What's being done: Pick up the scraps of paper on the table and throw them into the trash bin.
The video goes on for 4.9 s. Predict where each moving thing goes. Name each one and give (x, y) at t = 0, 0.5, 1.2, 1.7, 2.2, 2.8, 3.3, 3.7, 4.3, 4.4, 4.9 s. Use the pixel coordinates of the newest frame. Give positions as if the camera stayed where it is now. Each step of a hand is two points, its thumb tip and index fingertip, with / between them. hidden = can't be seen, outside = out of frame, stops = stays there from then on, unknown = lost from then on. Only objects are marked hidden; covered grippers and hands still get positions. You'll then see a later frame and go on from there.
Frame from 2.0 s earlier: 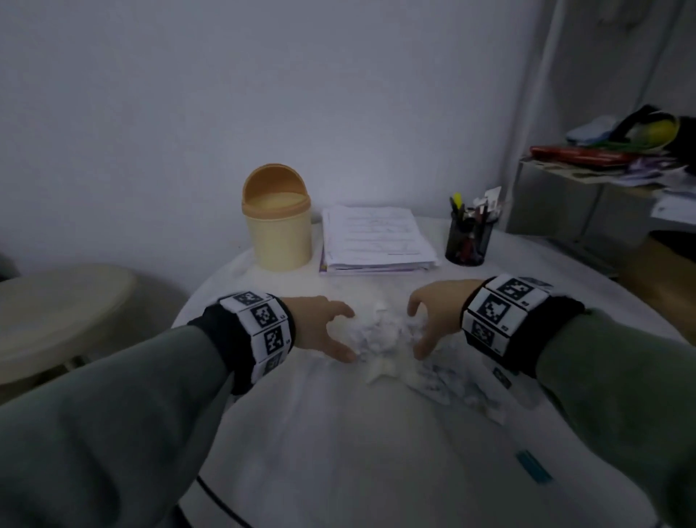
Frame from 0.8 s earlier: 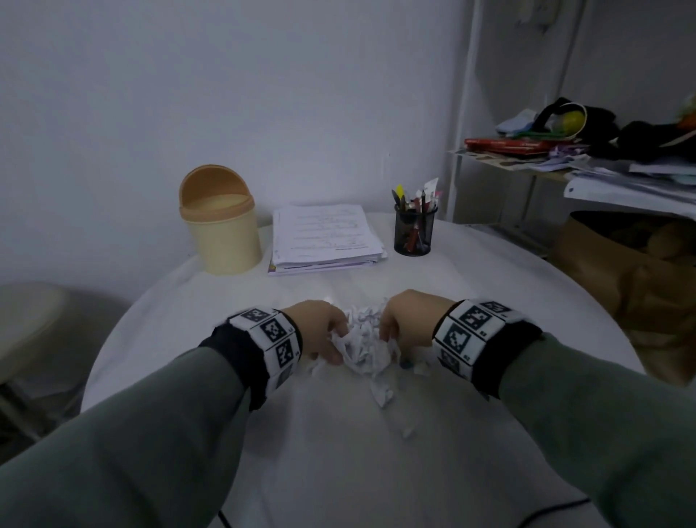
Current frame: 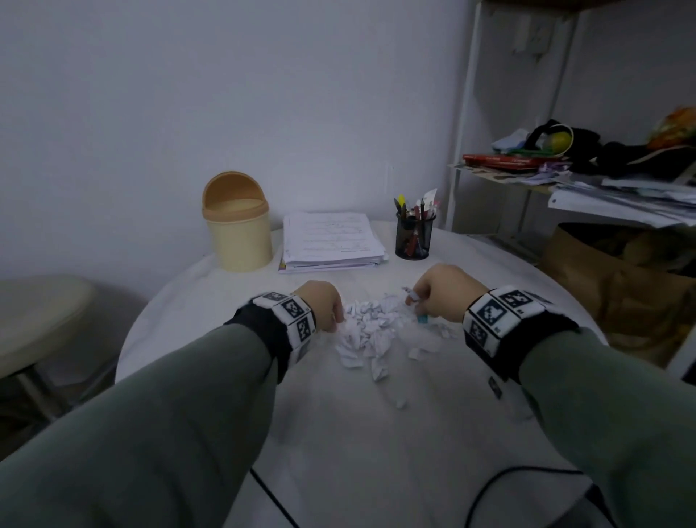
bunch of white paper scraps: (338, 316) (302, 276) (236, 180) (229, 187) (226, 202) (222, 188) hidden hidden hidden hidden hidden
bunch of white and teal paper scraps: (416, 305) (368, 253) (276, 177) (248, 186) (249, 204) (240, 191) (241, 191) hidden hidden hidden hidden
left hand: (333, 325)/(340, 318) (310, 267)/(314, 260) (238, 154)/(242, 151) (230, 176)/(232, 173) (233, 197)/(227, 196) (223, 182)/(217, 198) (213, 194)/(231, 189) (222, 186)/(232, 186) (348, 307)/(350, 291) (361, 331)/(364, 299) (389, 383)/(393, 321)
right hand: (417, 309)/(415, 305) (366, 255)/(363, 252) (275, 177)/(272, 174) (246, 185)/(248, 189) (244, 200)/(246, 200) (241, 203)/(244, 199) (242, 189)/(241, 195) (250, 195)/(245, 180) (374, 258)/(372, 248) (393, 289)/(388, 275) (430, 352)/(434, 314)

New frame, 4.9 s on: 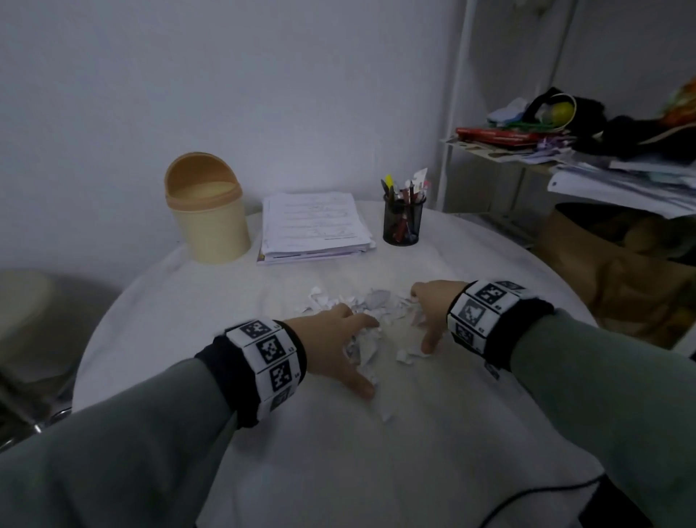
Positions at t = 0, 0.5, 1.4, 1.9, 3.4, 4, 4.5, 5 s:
pile of white paper scraps: (368, 321) (369, 327) (368, 327) (367, 335) (352, 345) (352, 345) hidden hidden
bunch of white paper scraps: hidden hidden hidden hidden (280, 247) (204, 168) (191, 183) (191, 185)
bunch of white paper scraps: hidden hidden hidden hidden (317, 243) (239, 167) (211, 189) (208, 188)
left hand: (375, 395)/(380, 322) (383, 373)/(381, 319) (356, 382)/(361, 297) (351, 346)/(357, 312) (280, 239)/(288, 234) (198, 155)/(206, 153) (191, 177)/(196, 173) (200, 184)/(195, 184)
right hand: (419, 354)/(424, 310) (416, 323)/(403, 306) (403, 368)/(397, 284) (402, 364)/(368, 314) (311, 242)/(308, 239) (236, 170)/(235, 166) (210, 192)/(208, 187) (207, 194)/(208, 190)

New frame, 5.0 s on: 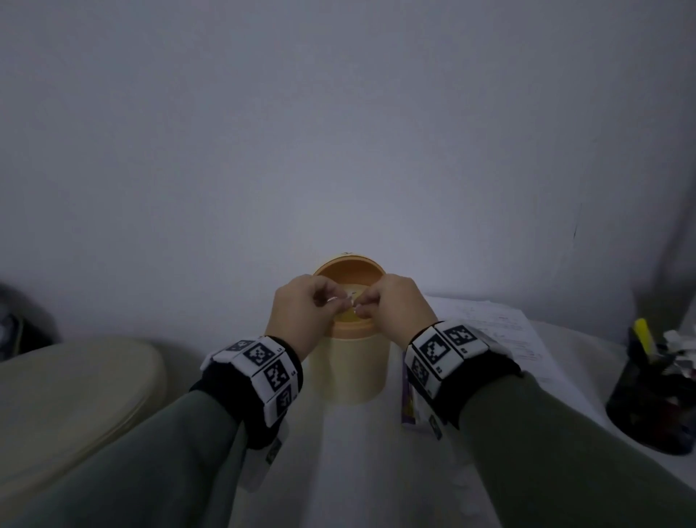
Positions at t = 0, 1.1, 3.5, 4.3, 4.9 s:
left hand: (350, 299)/(345, 299) (342, 292)/(357, 280) outside outside outside
right hand: (354, 310)/(353, 302) (381, 303)/(361, 288) outside unknown

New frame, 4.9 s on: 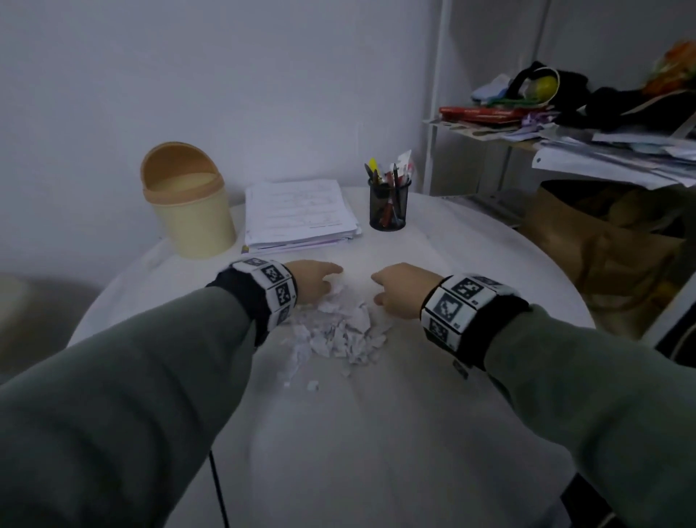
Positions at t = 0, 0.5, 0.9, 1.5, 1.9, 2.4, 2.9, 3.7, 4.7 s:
pile of white paper scraps: (339, 330) (323, 347) (323, 351) (325, 356) (326, 356) (326, 356) (326, 356) hidden hidden
bunch of white paper scraps: hidden hidden hidden hidden (288, 326) (256, 258) (195, 180) (172, 166) (174, 177)
bunch of white paper scraps: hidden hidden hidden hidden hidden (296, 249) (242, 177) (188, 163) (189, 179)
left hand: (329, 285)/(338, 268) (298, 299)/(310, 288) (307, 320)/(309, 308) (304, 358)/(310, 334) (290, 335)/(290, 321) (253, 270)/(247, 267) (190, 192)/(189, 199) (169, 170)/(169, 168) (169, 174)/(175, 171)
right hand: (374, 295)/(376, 281) (357, 309)/(354, 306) (355, 314)/(344, 310) (342, 369)/(338, 341) (344, 317)/(341, 317) (311, 249)/(307, 255) (250, 175)/(234, 175) (193, 162)/(191, 166) (190, 180)/(193, 177)

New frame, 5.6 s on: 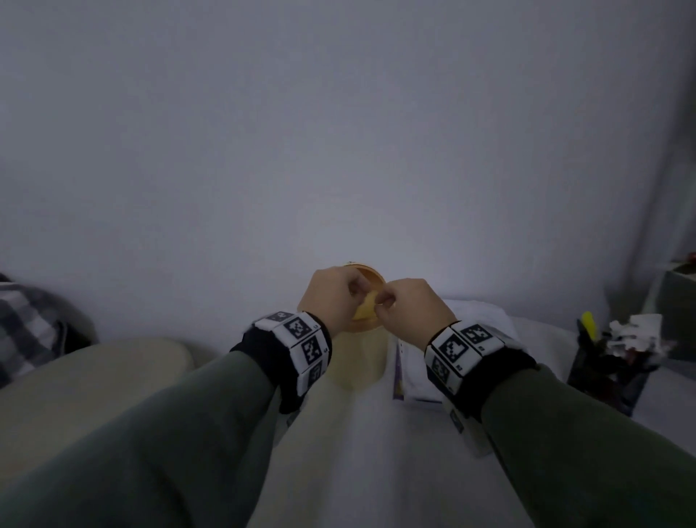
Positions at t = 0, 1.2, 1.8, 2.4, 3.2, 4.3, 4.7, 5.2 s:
bunch of white paper scraps: hidden hidden hidden hidden hidden outside outside (378, 377)
bunch of white paper scraps: hidden hidden hidden hidden hidden outside outside (449, 351)
left hand: (358, 292)/(369, 291) outside outside outside outside outside outside (382, 367)/(381, 359)
right hand: (380, 301)/(375, 300) outside outside outside outside outside outside (443, 362)/(442, 352)

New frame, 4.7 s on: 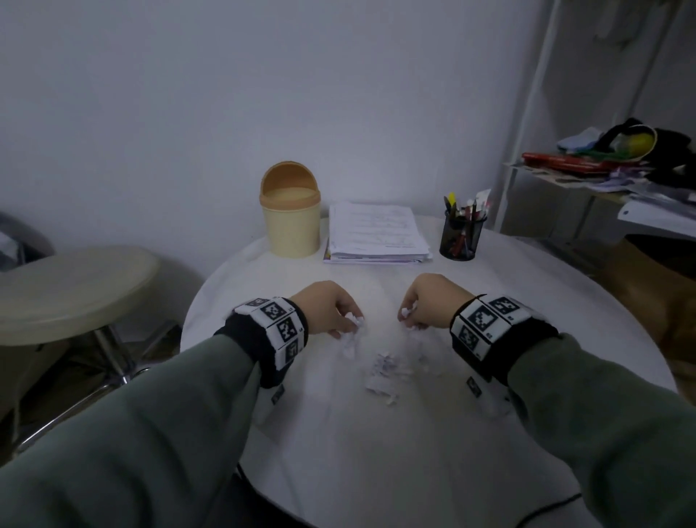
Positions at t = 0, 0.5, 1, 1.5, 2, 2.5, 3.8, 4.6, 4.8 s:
pile of white paper scraps: (386, 373) (386, 373) hidden hidden hidden hidden (396, 360) (403, 374) (407, 375)
bunch of white paper scraps: (351, 327) (303, 221) (282, 177) (282, 193) (282, 187) hidden hidden hidden hidden
bunch of white paper scraps: (408, 315) (348, 202) (300, 171) (294, 195) (295, 189) (300, 195) hidden hidden hidden
left hand: (353, 327)/(359, 321) (305, 213)/(305, 210) (278, 169)/(282, 167) (282, 188)/(279, 190) (284, 184)/(282, 187) (279, 187)/(285, 176) (397, 401)/(375, 342) (398, 414)/(370, 382) (389, 391)/(386, 354)
right hand: (410, 321)/(405, 320) (343, 207)/(345, 206) (299, 171)/(295, 171) (290, 198)/(291, 192) (290, 193)/(291, 185) (307, 188)/(295, 188) (446, 360)/(450, 355) (437, 471)/(435, 343) (416, 425)/(433, 339)

